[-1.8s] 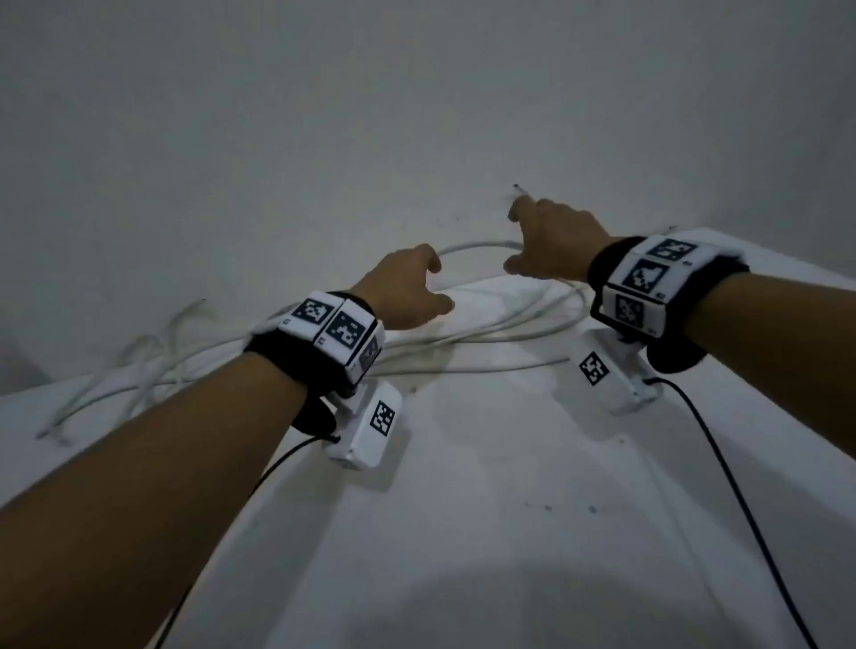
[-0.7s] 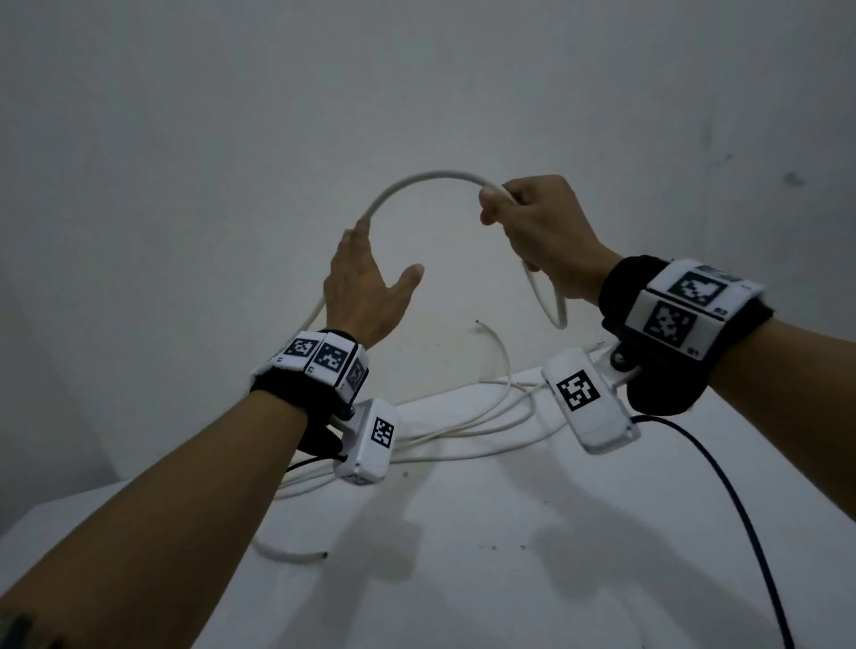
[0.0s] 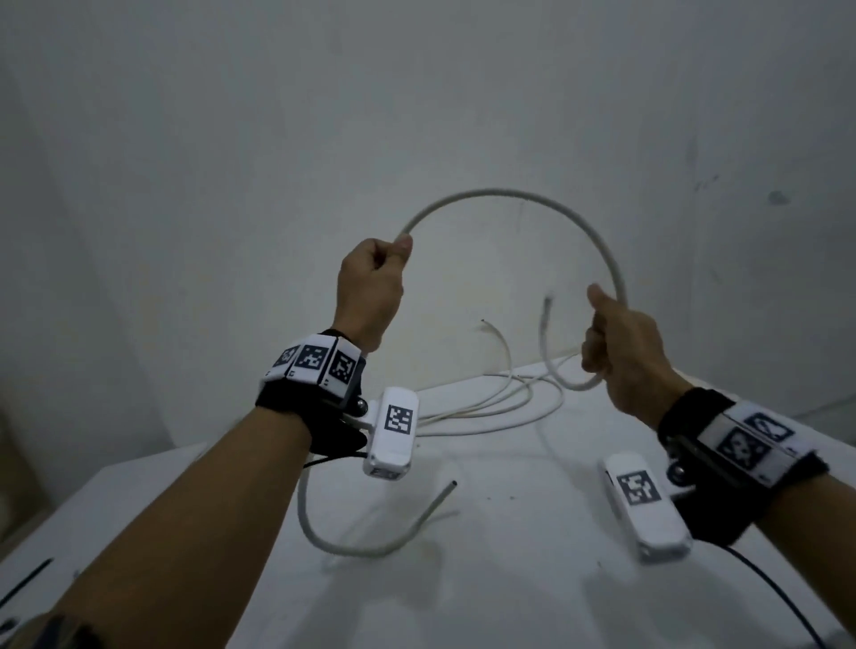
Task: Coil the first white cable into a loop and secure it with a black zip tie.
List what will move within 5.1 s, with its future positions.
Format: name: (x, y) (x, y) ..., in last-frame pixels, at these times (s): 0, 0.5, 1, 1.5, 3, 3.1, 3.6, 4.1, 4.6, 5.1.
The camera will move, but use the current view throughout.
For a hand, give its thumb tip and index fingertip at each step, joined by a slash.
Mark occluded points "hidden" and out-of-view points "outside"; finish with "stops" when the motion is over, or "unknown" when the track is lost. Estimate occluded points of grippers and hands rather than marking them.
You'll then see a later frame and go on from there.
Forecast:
thick white cable: (475, 193) (428, 254) (373, 349) (384, 381) (380, 348) (383, 342) (381, 317) (395, 337) (446, 398) (441, 417)
left hand: (404, 233)/(400, 260) (345, 247)/(365, 266) (326, 290)/(321, 310) (330, 304)/(336, 321) (354, 258)/(372, 286) (349, 250)/(363, 289) (315, 206)/(326, 239) (322, 270)/(328, 297) (397, 348)/(392, 380) (411, 357)/(394, 386)
right hand: (587, 288)/(609, 324) (512, 254)/(516, 304) (415, 299)/(418, 273) (360, 331)/(375, 309) (367, 274)/(367, 274) (368, 267)/(371, 265) (435, 392)/(397, 455) (557, 344)/(556, 335) (511, 315)/(490, 331) (472, 331)/(453, 351)

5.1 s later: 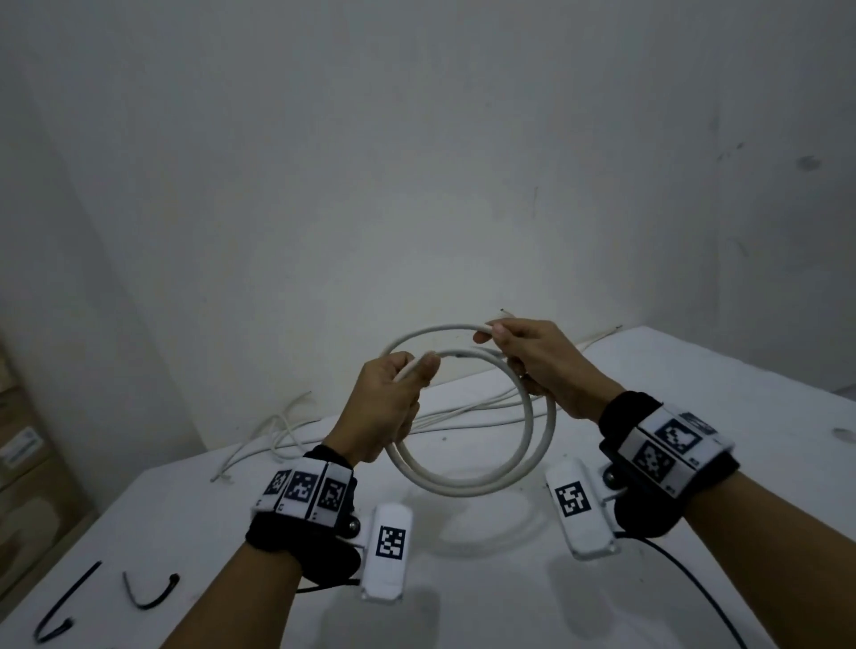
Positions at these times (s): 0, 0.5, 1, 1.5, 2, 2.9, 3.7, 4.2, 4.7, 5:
thick white cable: (469, 409) (465, 427) (470, 438) (464, 418) (450, 419) (459, 400) (449, 404) (456, 405) (448, 428) (447, 448)
left hand: (436, 350)/(420, 381) (431, 347)/(425, 390) (461, 358)/(447, 387) (411, 371)/(397, 364) (413, 373)/(407, 387) (426, 400)/(430, 421) (424, 411)/(438, 419) (431, 422)/(423, 412) (386, 365)/(426, 391) (398, 373)/(418, 395)
right hand: (495, 321)/(477, 342) (478, 342)/(460, 352) (474, 353)/(471, 372) (468, 337)/(464, 356) (455, 340)/(452, 353) (472, 329)/(486, 347) (467, 339)/(482, 353) (482, 344)/(494, 361) (479, 367)/(490, 395) (460, 378)/(482, 406)

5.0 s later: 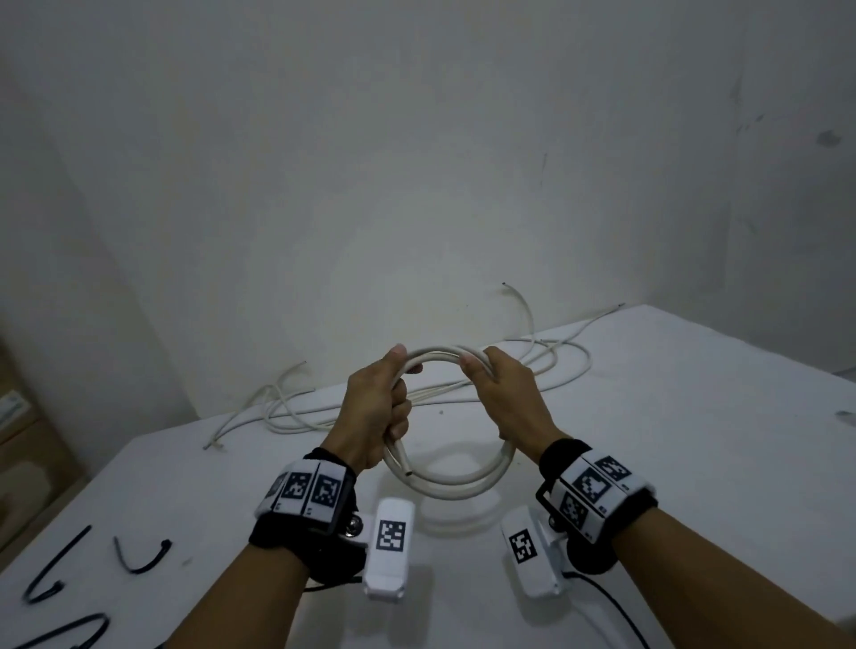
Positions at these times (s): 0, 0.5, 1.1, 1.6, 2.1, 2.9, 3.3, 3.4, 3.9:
thick white cable: (448, 422) (412, 454) (385, 478) (256, 468) (136, 521) (155, 515) (323, 440) (361, 422) (445, 419)
black zip tie: (181, 632) (181, 632) (181, 632) (181, 632) (181, 632) (152, 622) (363, 390) (398, 382) (491, 372)
left hand: (399, 343)/(418, 367) (403, 358)/(403, 386) (361, 372)/(360, 426) (226, 376)/(227, 421) (98, 421)/(98, 474) (115, 409)/(119, 465) (301, 352)/(300, 398) (347, 339)/(344, 382) (433, 337)/(419, 371)
right hand: (463, 351)/(485, 380) (397, 387)/(424, 392) (361, 413)/(356, 397) (316, 380)/(331, 398) (222, 597)/(224, 597) (268, 565)/(276, 566) (415, 388)/(431, 384) (441, 378)/(459, 373) (508, 334)/(528, 334)

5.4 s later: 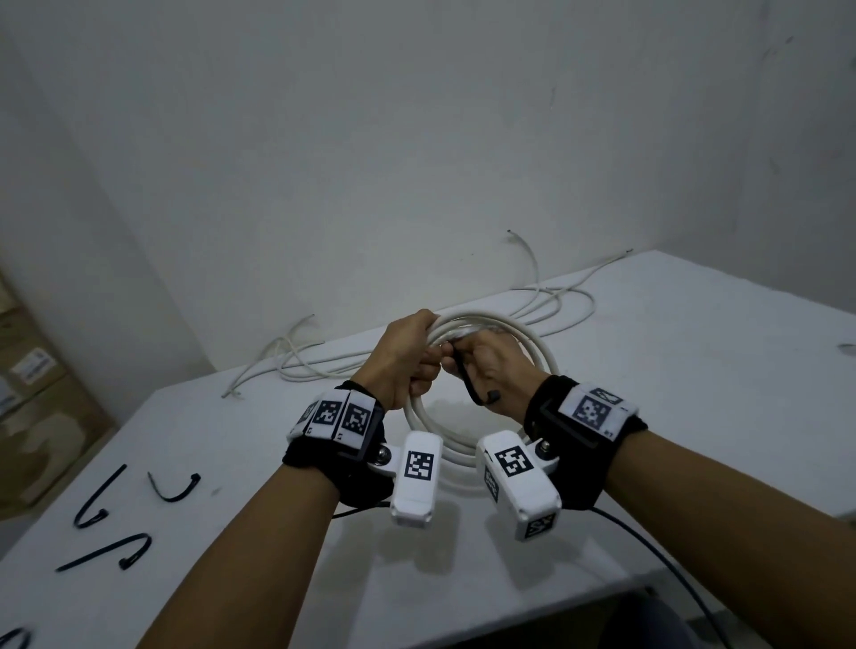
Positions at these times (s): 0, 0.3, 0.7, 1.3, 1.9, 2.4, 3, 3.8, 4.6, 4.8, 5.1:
thick white cable: (481, 388) (486, 394) (474, 390) (476, 404) (482, 397) (485, 398) (486, 392) (497, 397) (508, 394) (520, 404) (513, 396)
black zip tie: (467, 377) (472, 379) (445, 369) (446, 328) (470, 327) (483, 335) (501, 339) (508, 350) (509, 334) (515, 339) (526, 331)
left hand: (437, 324)/(444, 348) (435, 333)/(447, 347) (423, 327)/(428, 333) (439, 327)/(450, 332) (456, 315)/(467, 327) (465, 319)/(474, 329) (477, 319)/(481, 334) (472, 308)/(480, 332) (476, 305)/(485, 336) (488, 312)/(496, 338) (491, 305)/(497, 335)
right hand: (454, 352)/(442, 337) (460, 348)/(445, 341) (448, 387)/(450, 389) (449, 339)/(455, 355) (471, 309)/(460, 319) (479, 313)/(486, 326) (488, 320)/(493, 327) (489, 307)/(487, 312) (494, 300)/(487, 302) (490, 300)/(483, 308) (501, 293)/(491, 298)

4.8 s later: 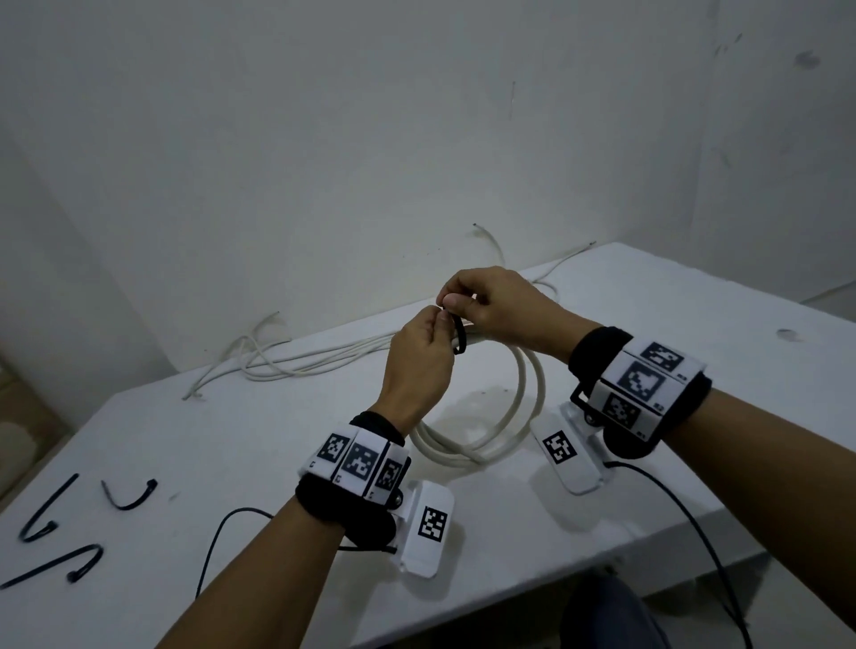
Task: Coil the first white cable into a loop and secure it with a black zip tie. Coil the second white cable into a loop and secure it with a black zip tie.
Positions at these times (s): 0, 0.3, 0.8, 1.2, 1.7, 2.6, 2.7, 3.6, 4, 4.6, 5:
thick white cable: (476, 396) (468, 389) (481, 398) (472, 398) (463, 411) (490, 429) (489, 414) (462, 391) (453, 409) stops
black zip tie: (459, 333) (468, 325) (464, 322) (449, 331) (441, 345) (483, 321) (467, 304) (441, 317) (435, 350) stops
left hand: (443, 306)/(453, 332) (445, 299)/(452, 329) (444, 301)/(456, 326) (427, 309)/(434, 318) (425, 320)/(430, 335) (457, 333)/(465, 361) (449, 326)/(457, 346) (415, 390)/(415, 377) (421, 400)/(402, 382) (454, 427)/(401, 384) (404, 369)/(398, 355)
right hand: (445, 295)/(438, 302) (454, 287)/(445, 292) (456, 284)/(459, 294) (450, 309)/(464, 315) (431, 298)/(440, 319) (492, 209)/(495, 220) (479, 219)/(480, 259) (490, 350)/(490, 356) (485, 364)/(484, 367) (484, 419)/(487, 372) (484, 356)/(484, 349)

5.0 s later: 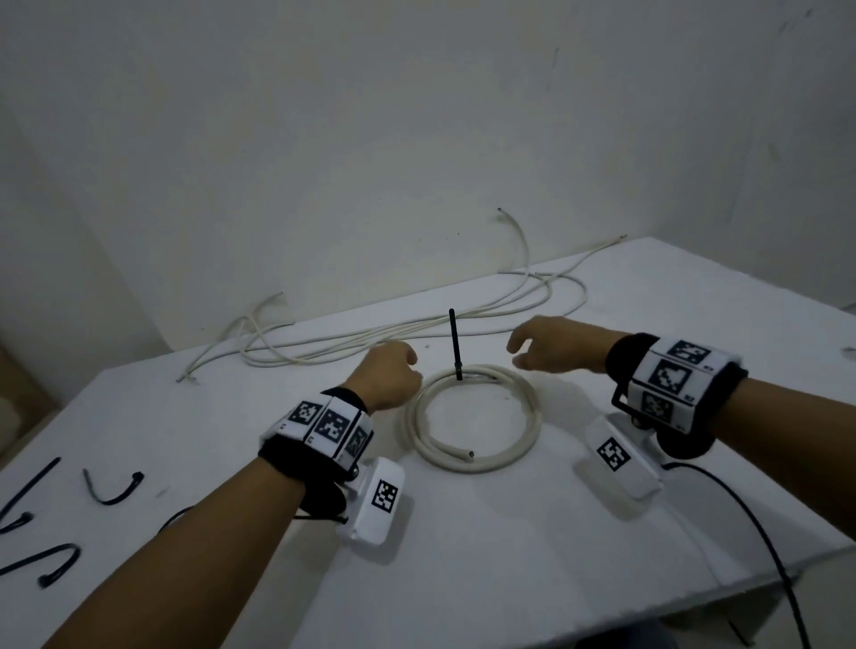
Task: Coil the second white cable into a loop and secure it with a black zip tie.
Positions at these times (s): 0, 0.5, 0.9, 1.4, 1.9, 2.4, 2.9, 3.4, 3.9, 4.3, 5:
thin white cable: (408, 328) (408, 328) (425, 301) (426, 298) (420, 163) (442, 88) outside outside (341, 156) (355, 251) (351, 235)
left hand: (422, 368)/(414, 351) (406, 311)/(401, 314) (413, 323)/(417, 320) (416, 332)/(413, 328) (391, 247)/(370, 269) (361, 144)/(354, 176) (340, 34)/(366, 67) outside/(316, 32) (296, 112)/(326, 131) (348, 180)/(368, 225) (371, 309)/(388, 289)
right hand: (513, 359)/(511, 351) (473, 305)/(468, 306) (458, 309)/(460, 307) (456, 306)/(470, 313) (485, 127)/(498, 144) (596, 189)/(610, 207) (551, 117)/(552, 143) (503, 156)/(494, 160) (459, 219)/(486, 216) (391, 179)/(382, 209) (449, 151)/(431, 154)

